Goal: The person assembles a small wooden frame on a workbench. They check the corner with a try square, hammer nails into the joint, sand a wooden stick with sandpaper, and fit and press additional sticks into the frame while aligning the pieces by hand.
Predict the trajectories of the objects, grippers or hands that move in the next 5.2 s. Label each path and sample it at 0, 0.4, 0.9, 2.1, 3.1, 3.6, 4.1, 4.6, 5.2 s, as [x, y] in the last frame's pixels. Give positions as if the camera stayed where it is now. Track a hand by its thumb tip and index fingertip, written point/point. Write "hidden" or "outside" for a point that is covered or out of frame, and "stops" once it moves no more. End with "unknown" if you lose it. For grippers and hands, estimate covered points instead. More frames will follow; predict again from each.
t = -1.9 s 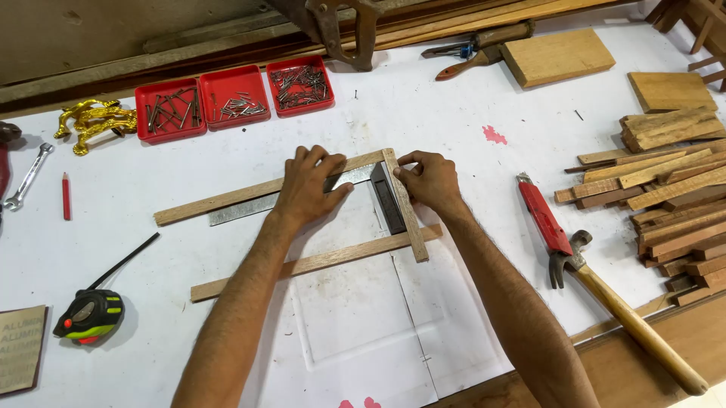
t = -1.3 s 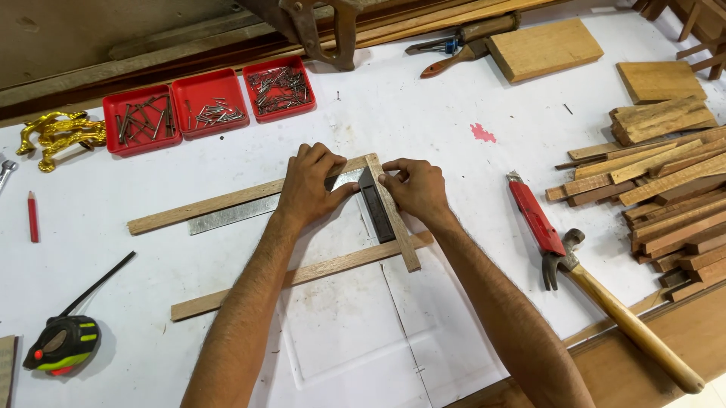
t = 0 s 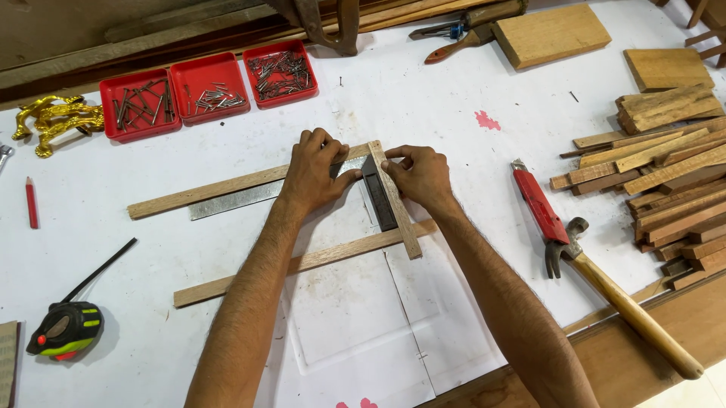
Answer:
steel try square with black handle: [352, 165] [348, 168] [349, 167] [350, 168] [317, 178] stops
left hand: [363, 179]/[345, 154] [362, 178]/[345, 152] [361, 179]/[348, 152] [359, 185]/[348, 154] [343, 186]/[327, 149] [291, 213]/[272, 190] [259, 150]/[243, 135] [268, 102]/[260, 92] [277, 76]/[269, 74]
right hand: [385, 164]/[388, 156] [383, 163]/[387, 155] [383, 164]/[387, 157] [383, 166]/[387, 160] [407, 165]/[415, 160] [387, 202]/[394, 185] [305, 196]/[309, 180] [291, 142]/[294, 137] [303, 93]/[302, 90]

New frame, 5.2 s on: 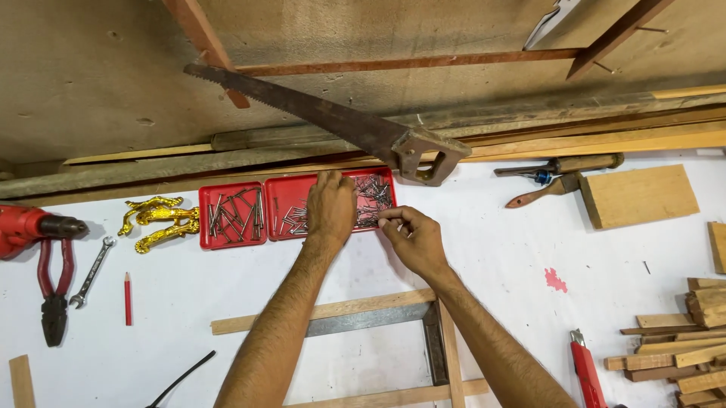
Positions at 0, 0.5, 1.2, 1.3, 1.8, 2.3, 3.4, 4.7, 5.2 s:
claw hammer with wooden handle: outside outside outside outside outside [608, 404] [545, 321] [520, 336] [504, 333]
small metal nail: hidden hidden [470, 359] [487, 390] outside outside [458, 297] stops
left hand: [355, 192]/[347, 186] [374, 197]/[363, 194] [477, 370]/[460, 359] [493, 396]/[475, 387] outside outside [451, 291]/[451, 282] [451, 293]/[446, 272] [448, 289]/[446, 268]
right hand: [381, 223]/[380, 217] [393, 226]/[390, 225] [478, 341]/[471, 349] [494, 377]/[484, 381] outside outside [557, 340]/[536, 327] [513, 348]/[510, 333] [501, 339]/[497, 323]

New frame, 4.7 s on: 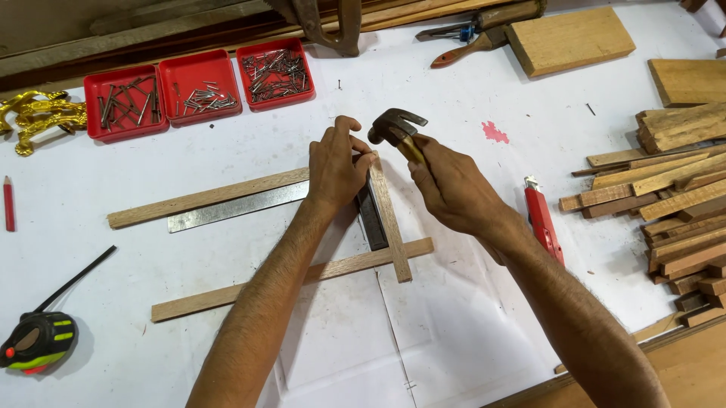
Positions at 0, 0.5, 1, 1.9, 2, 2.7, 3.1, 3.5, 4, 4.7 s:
claw hammer with wooden handle: [437, 181] [426, 187] [434, 191] [436, 184] [429, 195] [433, 182] [450, 182] [475, 198] [485, 202] [485, 202]
left hand: [371, 156]/[359, 128] [370, 156]/[361, 129] [376, 156]/[362, 135] [390, 217]/[375, 184] [390, 216]/[375, 185] [390, 215]/[375, 182] [389, 215]/[374, 181] [369, 216]/[364, 188] [341, 233]/[322, 202] [273, 209]/[254, 196]
right hand: [412, 164]/[410, 155] [408, 171]/[406, 161] [412, 165]/[409, 161] [413, 164]/[411, 148] [406, 173]/[405, 167] [409, 167]/[406, 153] [438, 179]/[442, 150] [456, 197]/[460, 171] [375, 229]/[381, 209] [358, 217]/[369, 190]

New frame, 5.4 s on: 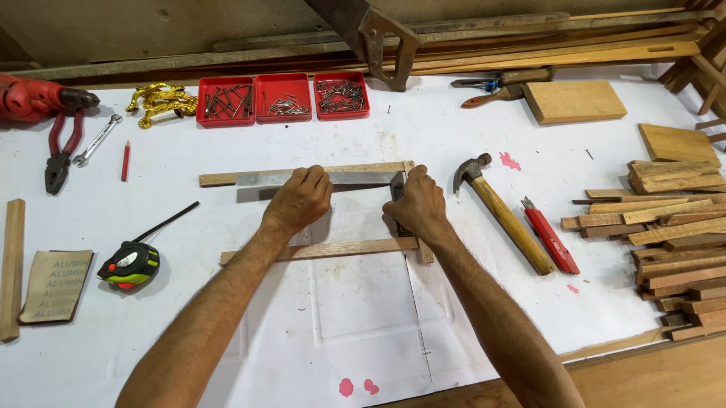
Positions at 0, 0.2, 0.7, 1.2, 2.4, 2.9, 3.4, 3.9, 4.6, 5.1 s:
steel try square with black handle: [349, 178] [354, 171] [379, 155] [572, 184] [662, 254] [625, 240] stops
long wooden stick: [304, 173] [304, 173] [304, 173] [304, 173] [304, 173] [304, 173] [301, 172] [301, 173] [296, 169] [293, 161]
short wooden stick: [424, 248] [424, 248] [424, 248] [424, 248] [424, 248] [424, 248] [413, 203] [413, 204] [411, 186] [408, 185]
left hand: [316, 187]/[311, 191] [331, 172]/[322, 174] [343, 165]/[349, 160] [523, 178]/[556, 161] [512, 197]/[525, 172] [359, 196]/[359, 173] [335, 174]/[339, 167] [330, 174]/[338, 166] [327, 163]/[335, 155] [346, 169]/[344, 154]
right hand: [391, 208]/[414, 180] [389, 209]/[414, 179] [421, 194]/[435, 197] [636, 225]/[623, 238] [593, 225]/[617, 209] [434, 212]/[446, 197] [407, 212]/[417, 192] [408, 209]/[419, 185] [407, 192]/[417, 175] [412, 188]/[421, 180]

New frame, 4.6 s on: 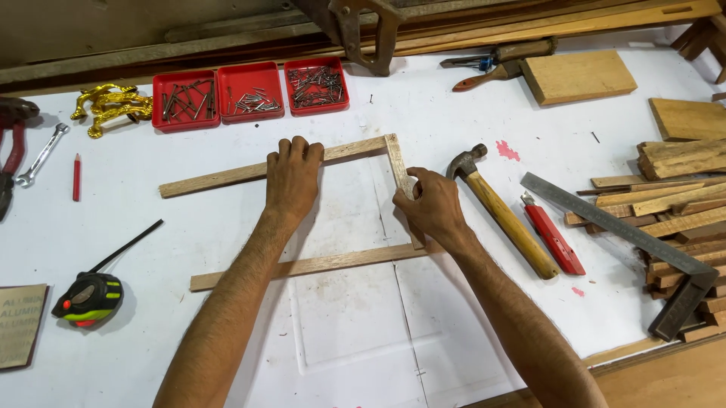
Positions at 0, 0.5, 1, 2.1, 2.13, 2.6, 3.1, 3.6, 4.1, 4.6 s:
steel try square with black handle: [644, 241] [644, 241] [644, 241] [644, 241] [644, 241] [644, 241] [644, 241] [641, 236] [648, 237] [686, 193]
long wooden stick: [278, 167] [274, 159] [278, 149] stops
long wooden stick: [315, 265] [315, 265] [315, 264] [292, 257] [292, 256] [292, 254] [278, 249] [302, 245] stops
left hand: [308, 164]/[318, 154] [329, 172]/[326, 155] [384, 260]/[375, 248] [357, 256]/[350, 245] [357, 256]/[350, 246] [357, 257]/[352, 249] [407, 245]/[404, 218] [609, 234]/[628, 215] [623, 237]/[626, 215] [647, 193]/[661, 165]
right hand: [400, 193]/[410, 172] [405, 189]/[415, 178] [404, 215]/[418, 189] [403, 214]/[415, 197] [403, 215]/[415, 198] [403, 217]/[417, 201] [484, 217]/[492, 214] [664, 269]/[671, 270] [677, 297]/outside outside

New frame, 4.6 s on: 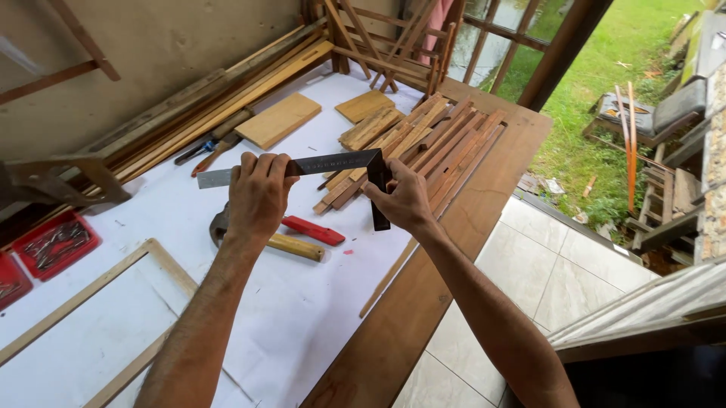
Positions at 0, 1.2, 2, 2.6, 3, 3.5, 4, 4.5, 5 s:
steel try square with black handle: [327, 164] [119, 348] [138, 346] [139, 346] [139, 349] [141, 352] [139, 353] [152, 341] [130, 365]
long wooden stick: [125, 377] [125, 377] [125, 377] [125, 377] outside outside outside outside outside
left hand: [299, 179]/[287, 161] [100, 377]/[79, 370] [128, 365]/[108, 366] [128, 366]/[108, 365] [142, 373]/[115, 363] [144, 388]/[118, 364] [140, 385]/[117, 365] [171, 355]/[143, 350] outside
right hand: [367, 185]/[376, 173] [157, 284]/[156, 270] [184, 285]/[188, 273] [187, 287]/[188, 279] stops

